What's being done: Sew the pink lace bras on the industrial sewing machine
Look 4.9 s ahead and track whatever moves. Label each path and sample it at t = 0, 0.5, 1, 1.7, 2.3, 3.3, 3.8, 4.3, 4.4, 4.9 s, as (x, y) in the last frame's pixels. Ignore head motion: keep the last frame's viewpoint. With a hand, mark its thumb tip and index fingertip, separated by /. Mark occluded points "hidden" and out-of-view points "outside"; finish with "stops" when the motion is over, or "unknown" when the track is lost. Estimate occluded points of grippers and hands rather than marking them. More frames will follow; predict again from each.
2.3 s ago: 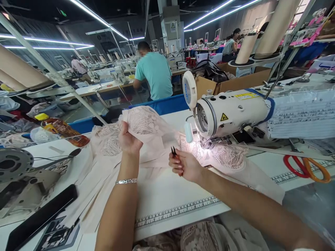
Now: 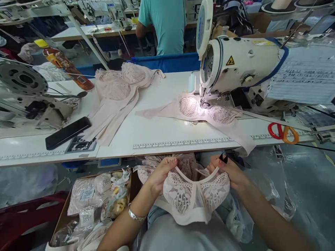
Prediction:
black thread snips: (224, 158) (225, 162) (218, 173) (229, 186) (242, 177) (255, 168) (229, 172) (238, 166) (238, 165) (236, 167)
pink lace bra: (196, 197) (198, 199) (192, 201) (210, 177) (203, 179) (210, 177) (212, 183) (213, 180) (214, 180) (217, 182)
left hand: (179, 160)/(170, 169) (177, 161)/(169, 171) (187, 160)/(178, 171) (212, 178)/(211, 171) (191, 165)/(189, 163) (192, 173)/(190, 171) (211, 174)/(204, 180) (209, 171)/(202, 178) (209, 171)/(202, 179) (215, 179)/(211, 167)
right hand: (216, 158)/(224, 170) (221, 162)/(225, 173) (211, 192)/(202, 182) (214, 177)/(209, 181) (225, 177)/(227, 183) (235, 169)/(237, 176) (213, 176)/(218, 171) (222, 168)/(222, 171) (223, 165)/(227, 171) (218, 165)/(225, 166)

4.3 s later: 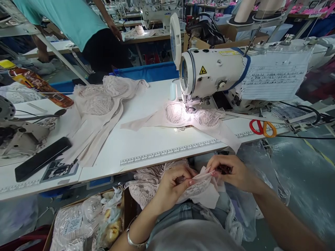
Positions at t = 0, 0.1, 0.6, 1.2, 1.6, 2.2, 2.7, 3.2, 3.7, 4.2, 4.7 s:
black thread snips: (224, 169) (224, 168) (222, 171) (208, 169) (203, 174) (220, 195) (206, 184) (198, 178) (205, 111) (202, 117) (201, 120)
pink lace bra: (202, 188) (202, 188) (206, 189) (204, 191) (205, 194) (198, 190) (215, 204) (176, 184) (179, 157) stops
left hand: (197, 180)/(192, 187) (197, 179)/(192, 188) (205, 185)/(200, 173) (206, 174)/(206, 181) (206, 177)/(203, 188) (199, 166)/(201, 170) (188, 207)/(192, 212) (160, 178)/(165, 178) (183, 126)/(185, 126) (181, 123)/(184, 126) (179, 120)/(184, 118)
right hand: (210, 173)/(211, 176) (211, 170)/(215, 175) (206, 171)/(213, 171) (210, 165)/(205, 177) (200, 175)/(201, 173) (212, 199)/(229, 203) unknown

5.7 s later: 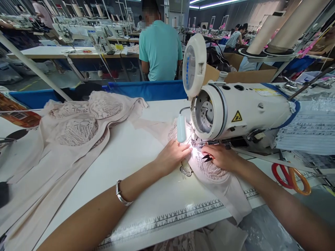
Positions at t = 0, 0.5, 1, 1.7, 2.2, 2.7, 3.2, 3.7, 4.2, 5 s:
black thread snips: (207, 158) (206, 158) (207, 158) (208, 158) (207, 159) (207, 159) (210, 163) (211, 165) (210, 164) (208, 164)
pink lace bra: (195, 155) (196, 154) (197, 152) (196, 153) (194, 155) (196, 156) (190, 159) (188, 159) (187, 159) (184, 152)
left hand: (180, 150)/(189, 152) (183, 150)/(190, 150) (198, 169)/(195, 155) (193, 165)/(195, 153) (181, 158)/(192, 151) (193, 163)/(196, 163) (194, 163)/(196, 164) (188, 156)/(190, 160) (189, 156)/(193, 157) (189, 158)/(190, 158)

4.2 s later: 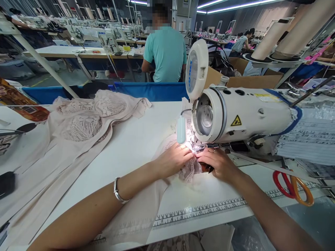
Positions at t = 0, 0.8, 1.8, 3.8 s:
black thread snips: (209, 167) (207, 167) (209, 165) outside
pink lace bra: (186, 160) (184, 153) (177, 147) (171, 129)
pink lace bra: (94, 119) (94, 119) (94, 119) (157, 209)
left hand: (188, 158)/(193, 159) (188, 160)/(190, 160) (189, 162)/(197, 160) (90, 206)/(106, 182)
right hand: (212, 160)/(198, 161) (211, 160)/(196, 160) (215, 162)/(201, 163) outside

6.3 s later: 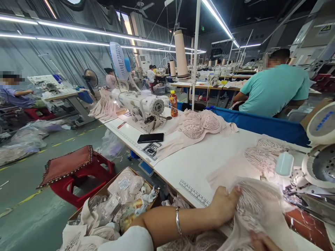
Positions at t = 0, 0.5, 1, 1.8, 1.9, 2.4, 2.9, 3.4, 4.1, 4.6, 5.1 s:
black thread snips: hidden outside (328, 244) (308, 220) (306, 217) (290, 215) (289, 219) (288, 217) (289, 217) (291, 216) (307, 227)
pink lace bra: (251, 213) (258, 231) outside outside outside outside outside outside outside outside (285, 235)
left hand: (243, 186)/(236, 202) (222, 159)/(214, 145) (291, 248)/(310, 241) (284, 223)/(286, 204) (285, 228)/(283, 206) (286, 228)/(278, 214) (286, 228)/(290, 209) (284, 226)/(287, 205) (284, 222)/(283, 205) (271, 208)/(280, 216) (279, 215)/(275, 210)

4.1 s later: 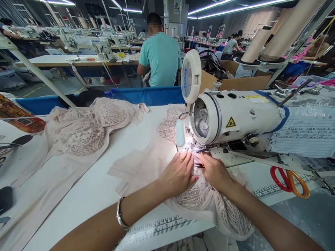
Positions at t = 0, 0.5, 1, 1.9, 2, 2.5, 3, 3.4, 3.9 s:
black thread snips: (199, 165) (199, 164) (207, 166) (205, 166) (205, 167) (206, 166) (205, 163) (213, 166) (211, 168)
pink lace bra: (211, 195) (208, 192) (201, 185) (201, 177) (201, 176) (200, 174) (200, 170) stops
left hand: (197, 175)/(194, 160) (189, 171)/(195, 170) (194, 173)/(191, 170) (197, 174)/(194, 169) (197, 174)/(195, 167) (199, 177)/(197, 162) (196, 174)/(196, 161) (197, 173)/(194, 162) (195, 170)/(195, 160)
right hand: (205, 164)/(194, 155) (203, 161)/(193, 157) (206, 166)/(204, 167) (210, 167)/(195, 155) (210, 166)/(195, 155) (209, 164)/(195, 157) (209, 159)/(195, 157) (214, 165)/(206, 160) (215, 163)/(198, 160)

